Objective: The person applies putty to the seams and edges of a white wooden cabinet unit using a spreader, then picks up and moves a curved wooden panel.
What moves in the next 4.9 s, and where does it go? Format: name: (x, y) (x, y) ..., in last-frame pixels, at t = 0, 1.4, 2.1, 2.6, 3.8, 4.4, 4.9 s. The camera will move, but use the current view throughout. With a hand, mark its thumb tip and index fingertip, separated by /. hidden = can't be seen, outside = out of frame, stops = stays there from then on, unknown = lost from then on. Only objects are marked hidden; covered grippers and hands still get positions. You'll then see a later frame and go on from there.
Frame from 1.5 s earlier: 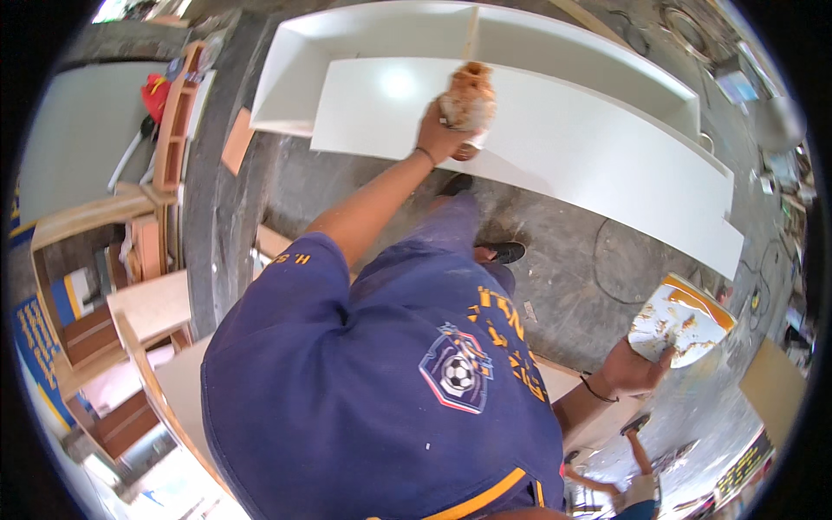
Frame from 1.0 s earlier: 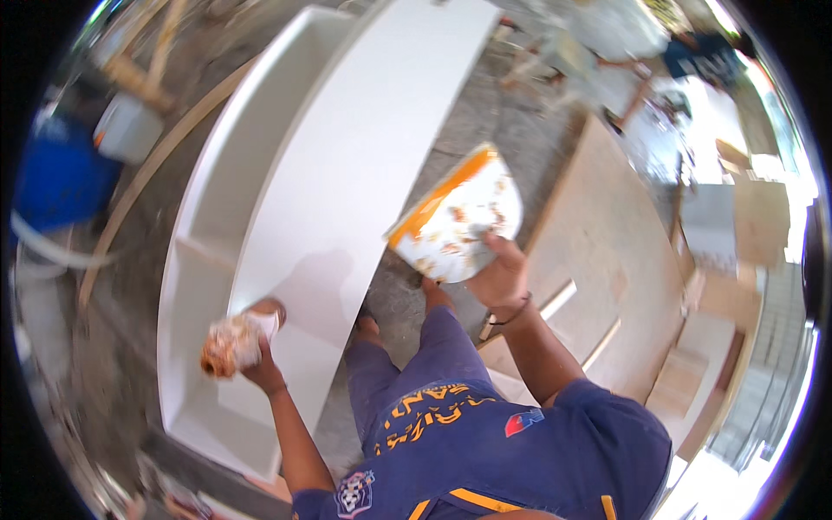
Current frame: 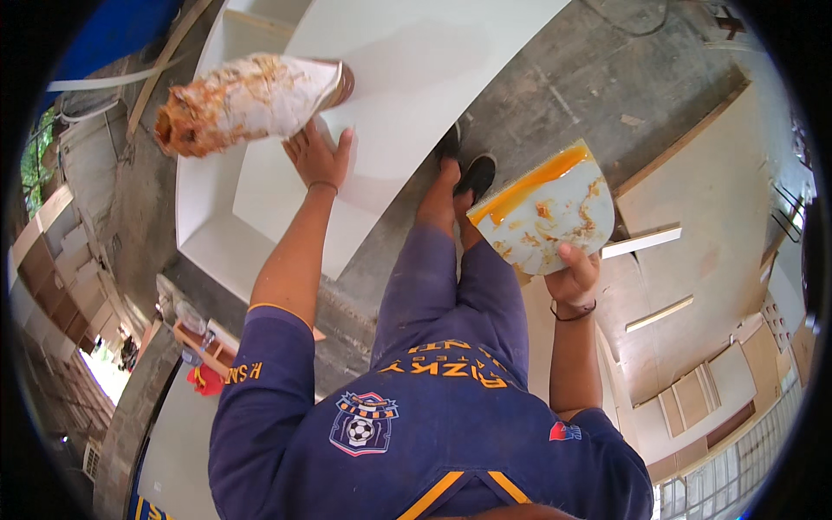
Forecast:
white glue-stained spreader: (547, 212) (363, 274) (360, 286) (361, 289) (411, 266) (427, 267) (404, 270)
left hand: (351, 132)/(306, 116) (365, 106)/(310, 82) (349, 105)/(306, 81) (258, 157)/(229, 152) (331, 136)/(298, 123) (337, 145)/(307, 130) (329, 141)/(296, 127)
right hand: (563, 249)/(564, 201) (361, 290)/(367, 267) (363, 303)/(368, 280) (364, 305)/(369, 281) (410, 281)/(417, 261) (424, 290)/(437, 263) (404, 287)/(409, 264)

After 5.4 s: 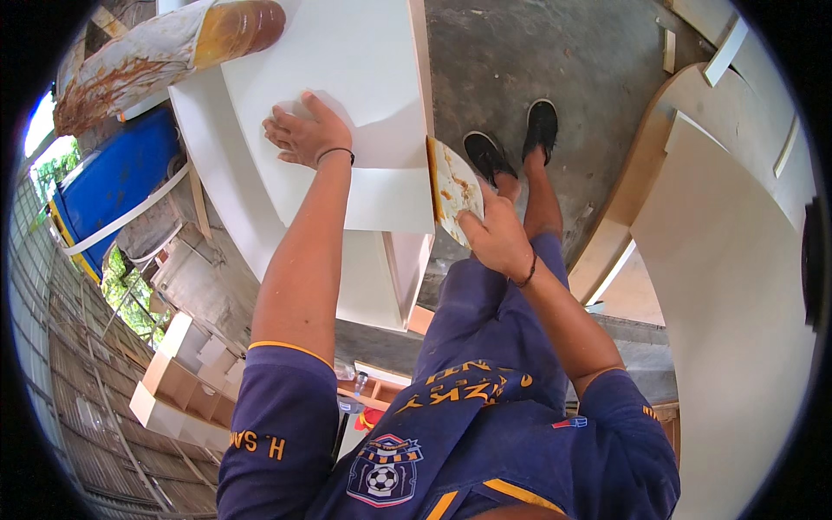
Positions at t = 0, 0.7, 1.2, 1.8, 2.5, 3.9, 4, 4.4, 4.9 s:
white glue-stained spreader: (455, 191) (442, 144) (432, 84) (470, 49) (514, 186) (450, 196) (444, 197) (452, 166) (443, 150)
right hand: (467, 213)/(461, 179) (473, 148)/(457, 118) (458, 79)/(445, 58) (489, 71)/(479, 46) (522, 217)/(530, 184) (450, 199)/(468, 175) (446, 200)/(465, 177) (452, 170)/(472, 151) (448, 151)/(459, 129)

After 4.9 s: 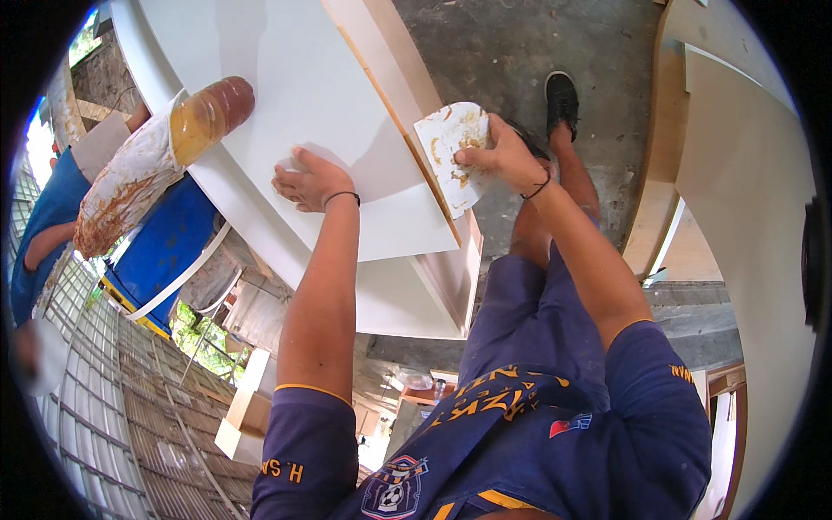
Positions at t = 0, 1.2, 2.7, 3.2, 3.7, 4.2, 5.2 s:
white glue-stained spreader: (454, 156) (427, 113) (410, 46) (393, 28) outside outside outside
left hand: (296, 147)/(277, 168) (298, 148)/(280, 168) (303, 160)/(284, 177) (308, 164)/(287, 181) (311, 168)/(290, 183) (324, 176)/(300, 192) outside/(219, 2)
right hand: (456, 157)/(465, 129) (428, 110)/(447, 88) (409, 36)/(434, 23) (390, 16)/outside outside outside outside

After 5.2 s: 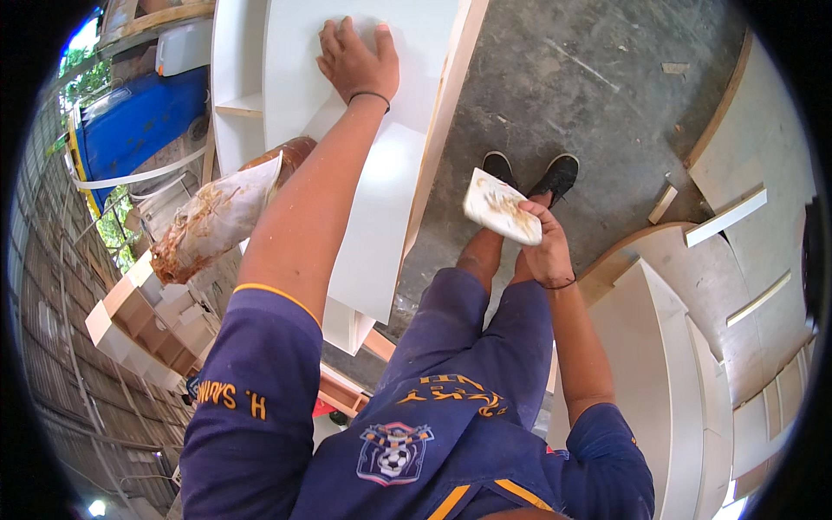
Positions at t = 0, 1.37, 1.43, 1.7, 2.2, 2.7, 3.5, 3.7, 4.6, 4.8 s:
white glue-stained spreader: (502, 208) (461, 215) (466, 210) (478, 152) (476, 143) (471, 90) outside outside outside outside
right hand: (523, 225)/(518, 202) (469, 232)/(470, 203) (475, 228)/(476, 201) (485, 169)/(481, 143) (489, 154)/(479, 123) (488, 94)/(478, 72) outside outside outside outside

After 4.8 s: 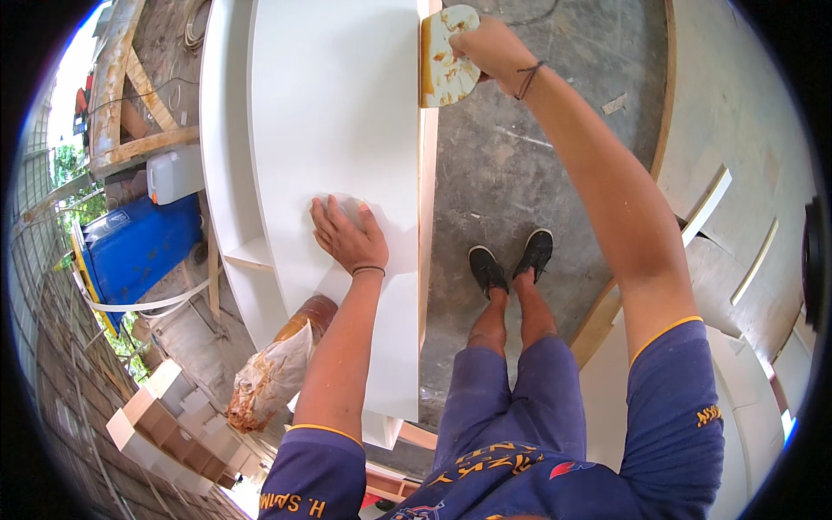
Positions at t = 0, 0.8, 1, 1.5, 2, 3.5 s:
white glue-stained spreader: (450, 57) (446, 31) (510, 39) (518, 231) (476, 262) (429, 258)
right hand: (451, 50)/(452, 49) (459, 16)/(459, 18) (526, 28)/(532, 11) (540, 231)/(533, 209) (484, 263)/(482, 235) (428, 259)/(450, 242)

